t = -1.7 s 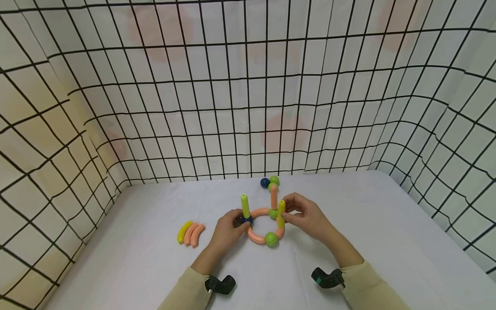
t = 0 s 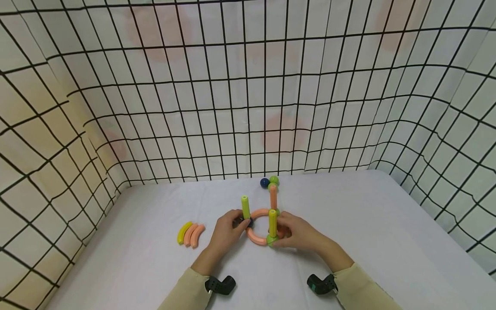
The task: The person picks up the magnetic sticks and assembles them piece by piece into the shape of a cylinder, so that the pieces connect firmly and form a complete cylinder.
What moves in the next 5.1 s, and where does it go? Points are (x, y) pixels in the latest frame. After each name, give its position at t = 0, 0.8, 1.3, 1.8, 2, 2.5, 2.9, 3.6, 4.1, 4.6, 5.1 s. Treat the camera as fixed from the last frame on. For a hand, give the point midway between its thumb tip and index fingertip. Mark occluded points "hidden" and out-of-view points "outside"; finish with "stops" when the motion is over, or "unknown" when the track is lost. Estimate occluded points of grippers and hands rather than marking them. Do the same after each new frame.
straight yellow magnetic stick: (273, 223) (280, 213) stops
green magnetic ball: (273, 186) (273, 186) (273, 186) (273, 186) (273, 186) (273, 186) (273, 186) (273, 188) (274, 189) (267, 168) (258, 172)
right hand: (274, 237) (285, 226) (285, 220) (285, 221) (285, 222) (292, 204) (279, 187) (274, 189) (275, 189) (269, 168) (259, 173)

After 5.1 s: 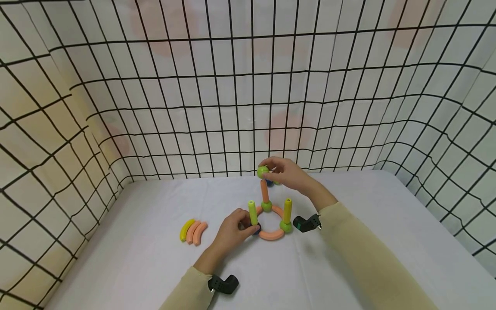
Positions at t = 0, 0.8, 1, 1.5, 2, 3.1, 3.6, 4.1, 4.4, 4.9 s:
right hand: (263, 172) (266, 173) (267, 172) (267, 172) (267, 172) (286, 169) (283, 177) (282, 179) stops

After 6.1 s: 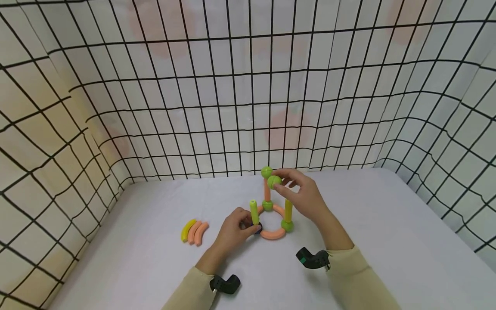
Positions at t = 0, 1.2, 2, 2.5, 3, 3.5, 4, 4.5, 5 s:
green magnetic ball: (274, 182) (256, 197) (256, 197) (256, 197) (256, 197) (257, 198) (261, 200) stops
left hand: (262, 224) (262, 221) (262, 223) (263, 225) (263, 225) (264, 226) (265, 229) (251, 221) (220, 211)
right hand: (277, 180) (258, 197) (271, 185) (292, 194) (288, 215) (286, 219) (289, 217) stops

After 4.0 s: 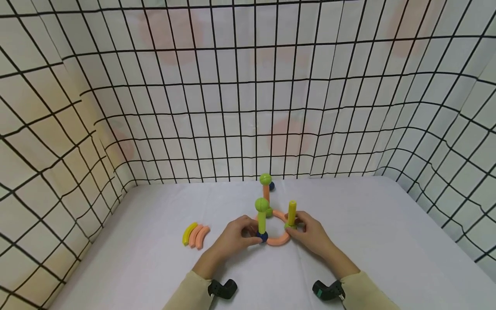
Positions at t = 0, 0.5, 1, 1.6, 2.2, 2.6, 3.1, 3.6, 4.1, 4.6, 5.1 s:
curved yellow magnetic stick: (188, 232) (188, 232) (188, 232) (188, 232) (189, 231) (188, 230) (186, 229) (198, 213) (220, 203) (239, 197) (249, 194)
left hand: (266, 233) (252, 225) (222, 214) (197, 218) (194, 227) (193, 228) (194, 225) (204, 210) (225, 198) (244, 190) (255, 188)

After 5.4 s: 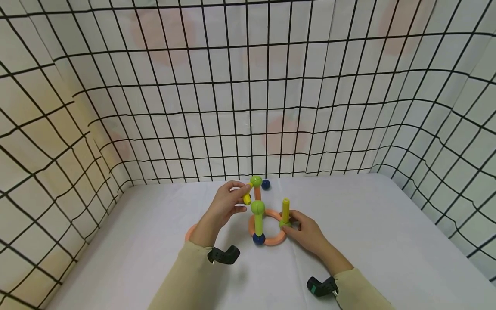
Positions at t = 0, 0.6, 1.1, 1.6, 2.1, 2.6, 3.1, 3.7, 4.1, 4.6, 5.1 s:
straight yellow magnetic stick: (285, 211) (285, 211) (285, 211) (285, 211) (285, 211) (285, 211) (285, 211) (285, 211) (282, 213) (278, 214) (275, 217)
green magnetic ball: (257, 207) (257, 207) (257, 207) (257, 207) (257, 207) (257, 207) (257, 207) (255, 206) (252, 204) (246, 201) (242, 198)
left hand: (252, 186) (253, 188) (253, 189) (246, 192) (248, 212) (260, 227) (265, 233) (264, 234) (260, 232) (256, 229) (250, 225)
right hand: (285, 220) (285, 220) (285, 220) (285, 220) (285, 220) (285, 220) (285, 221) (284, 222) (283, 223) (280, 224) (278, 228)

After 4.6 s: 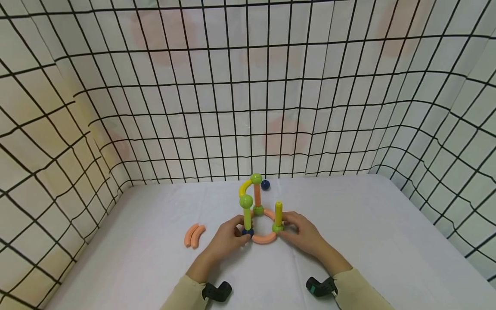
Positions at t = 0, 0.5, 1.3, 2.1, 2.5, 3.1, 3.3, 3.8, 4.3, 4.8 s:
magnetic ring frame with upright sticks: (262, 220) (259, 220) (253, 219) stops
straight yellow magnetic stick: (278, 214) (275, 217) (263, 220) stops
green magnetic ball: (246, 201) (242, 198) (235, 192) stops
dark blue magnetic ball: (265, 185) (265, 185) (265, 185) (265, 185) (265, 185) (266, 185) (266, 185) (267, 190) (271, 194) (272, 195)
left hand: (255, 229) (250, 226) (241, 218) stops
right hand: (280, 224) (278, 228) (270, 233) (273, 197) (272, 186) (268, 185) (268, 185) (269, 191) (274, 193) (274, 194)

